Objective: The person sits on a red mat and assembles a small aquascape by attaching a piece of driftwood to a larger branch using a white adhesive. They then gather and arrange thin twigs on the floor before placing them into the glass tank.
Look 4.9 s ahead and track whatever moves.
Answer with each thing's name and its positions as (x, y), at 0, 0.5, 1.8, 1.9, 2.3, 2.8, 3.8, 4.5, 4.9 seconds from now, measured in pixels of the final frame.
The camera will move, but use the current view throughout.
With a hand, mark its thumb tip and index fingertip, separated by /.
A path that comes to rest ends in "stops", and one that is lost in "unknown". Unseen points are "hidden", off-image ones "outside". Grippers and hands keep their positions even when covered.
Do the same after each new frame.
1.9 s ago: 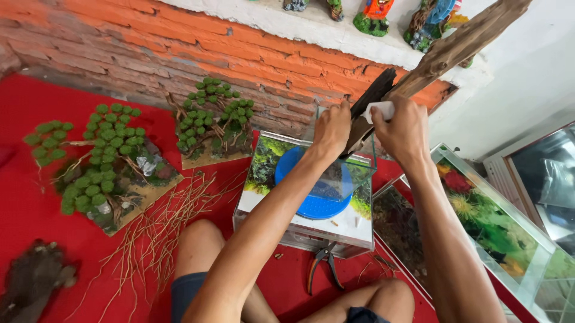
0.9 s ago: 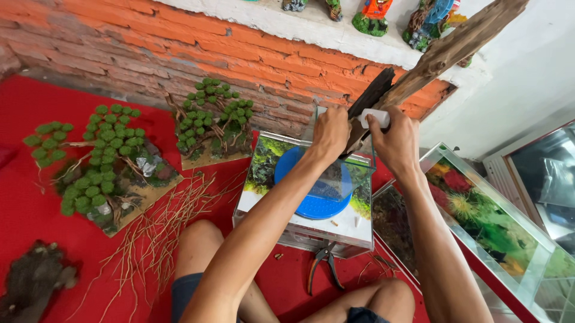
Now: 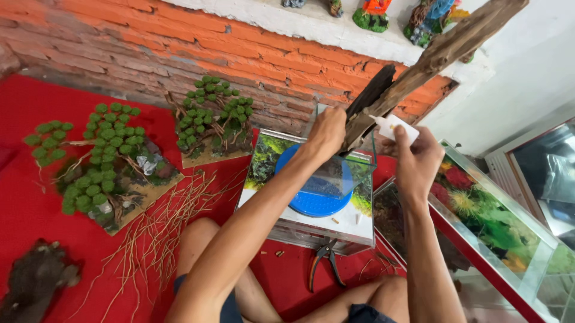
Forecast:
small white glue bottle: (397, 128) (392, 185) (364, 203) stops
large bundle of thin tan twigs: (164, 226) (164, 226) (164, 226) (164, 226) (164, 226) (144, 224) (141, 225) (146, 221) (147, 223)
left hand: (346, 132)/(345, 129) (317, 145)/(315, 131) (175, 214)/(179, 204) (174, 214)/(172, 209) (176, 241)/(163, 221) (147, 228)/(152, 223) (128, 236)/(114, 238) (155, 221)/(138, 221) (154, 216)/(144, 211)
right hand: (394, 131)/(393, 135) (383, 192)/(392, 186) (289, 274)/(290, 289) (274, 280)/(279, 290) (191, 245)/(194, 243) (150, 221)/(164, 228) (148, 229)/(173, 215) (165, 224)/(190, 198) (162, 221)/(182, 206)

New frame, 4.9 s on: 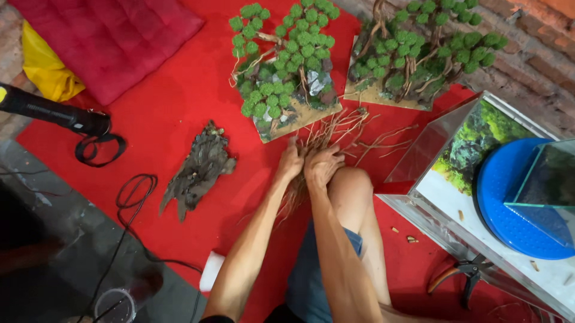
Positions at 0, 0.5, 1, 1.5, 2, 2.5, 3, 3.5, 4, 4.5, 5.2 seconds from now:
large bundle of thin tan twigs: (308, 153) (311, 156) (314, 155) (307, 157) (396, 250) (463, 315) (449, 273) (444, 280) (438, 276) (426, 281) (440, 267)
pruning shears with orange and black handles: (467, 270) (467, 270) (467, 270) (467, 270) (467, 270) (467, 270) (467, 270) (467, 270) (471, 269) (471, 271) (501, 313)
left hand: (312, 146)/(301, 134) (321, 142)/(315, 138) (320, 146)/(321, 140) (302, 164)/(304, 153) (398, 283)/(404, 261) outside (468, 295)/(459, 278) (435, 293)/(440, 288) (448, 283)/(444, 287) (435, 290)/(443, 297) (437, 272)/(461, 268)
right hand: (315, 152)/(340, 145) (321, 145)/(334, 139) (320, 152)/(323, 145) (310, 163)/(317, 150) (389, 271)/(399, 247) (456, 315)/(462, 307) (447, 273)/(453, 271) (459, 303)/(447, 290) (474, 274)/(494, 285) (452, 274)/(493, 282) outside/(509, 310)

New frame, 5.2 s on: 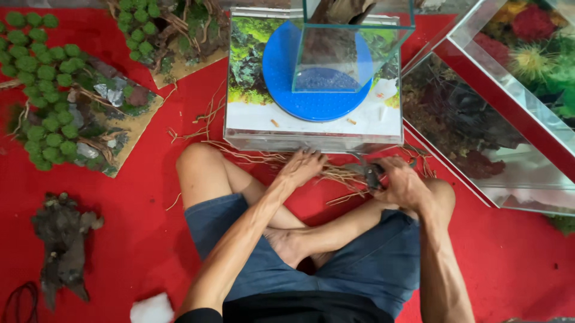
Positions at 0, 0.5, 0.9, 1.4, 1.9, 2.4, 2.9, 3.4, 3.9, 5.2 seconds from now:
large bundle of thin tan twigs: (325, 170) (329, 170) (326, 170) (313, 168) (313, 168) (313, 168) (313, 168) (313, 168) (313, 168) (335, 168)
pruning shears with orange and black handles: (373, 173) (392, 164) (388, 165) (393, 165) stops
small bunch of thin tan twigs: (206, 118) (206, 118) (206, 118) (206, 118) (209, 110) (215, 104) (196, 102) (193, 118) (197, 134) (339, 172)
left hand: (318, 177)/(329, 161) (305, 185)/(327, 162) (303, 187)/(317, 167) (174, 149)/(179, 147) (185, 198)/(182, 175) (175, 176)/(184, 179) (160, 149)/(156, 145) (176, 139)/(180, 121) (174, 135)/(175, 132) (338, 170)/(346, 164)
right hand: (372, 200)/(372, 167) (396, 185)/(390, 154) (391, 178)/(390, 150) (224, 196)/(218, 185) (193, 117)/(217, 92) (205, 105)/(208, 96) (185, 87)/(182, 80) (178, 106)/(177, 104) (185, 129)/(176, 126) (340, 173)/(344, 163)

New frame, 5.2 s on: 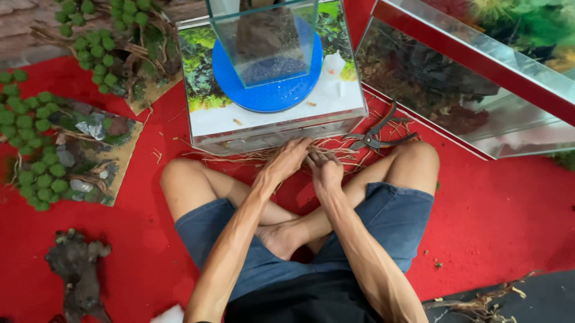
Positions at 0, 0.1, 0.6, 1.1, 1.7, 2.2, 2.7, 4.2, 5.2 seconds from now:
large bundle of thin tan twigs: (310, 154) (309, 155) (297, 159) (296, 157) (282, 166) stops
single thin tan twig: hidden hidden hidden hidden (287, 154) (291, 163) (299, 155) (293, 163) outside
left hand: (311, 155)/(318, 148) (307, 157)/(312, 148) (289, 155)/(298, 149) (298, 157)/(302, 155) (289, 151)/(298, 150) (302, 153)/(307, 160) (302, 152)/(307, 159) (292, 145)/(298, 153) outside
right hand: (318, 158)/(321, 148) (318, 161)/(320, 151) (334, 151)/(332, 140) (335, 141)/(333, 140) (347, 148)/(344, 151) (319, 160)/(313, 153) (313, 158)/(309, 157) (304, 201)/(295, 179) unknown

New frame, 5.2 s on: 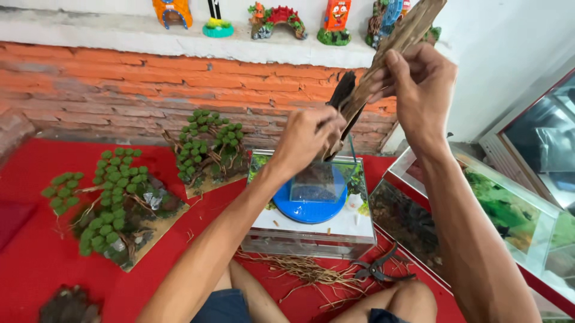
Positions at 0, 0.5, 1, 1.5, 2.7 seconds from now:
single thin tan twig: (355, 97) (354, 90) (348, 108) (352, 96) (359, 110)
left hand: (340, 131)/(346, 131) (336, 118)/(340, 127) (348, 112)/(348, 108) (347, 104)/(349, 107) (362, 104)/(356, 111)
right hand: (388, 57)/(388, 73) (381, 72)/(380, 84) (365, 98)/(363, 105) (369, 92)/(361, 95) (367, 101)/(363, 113)

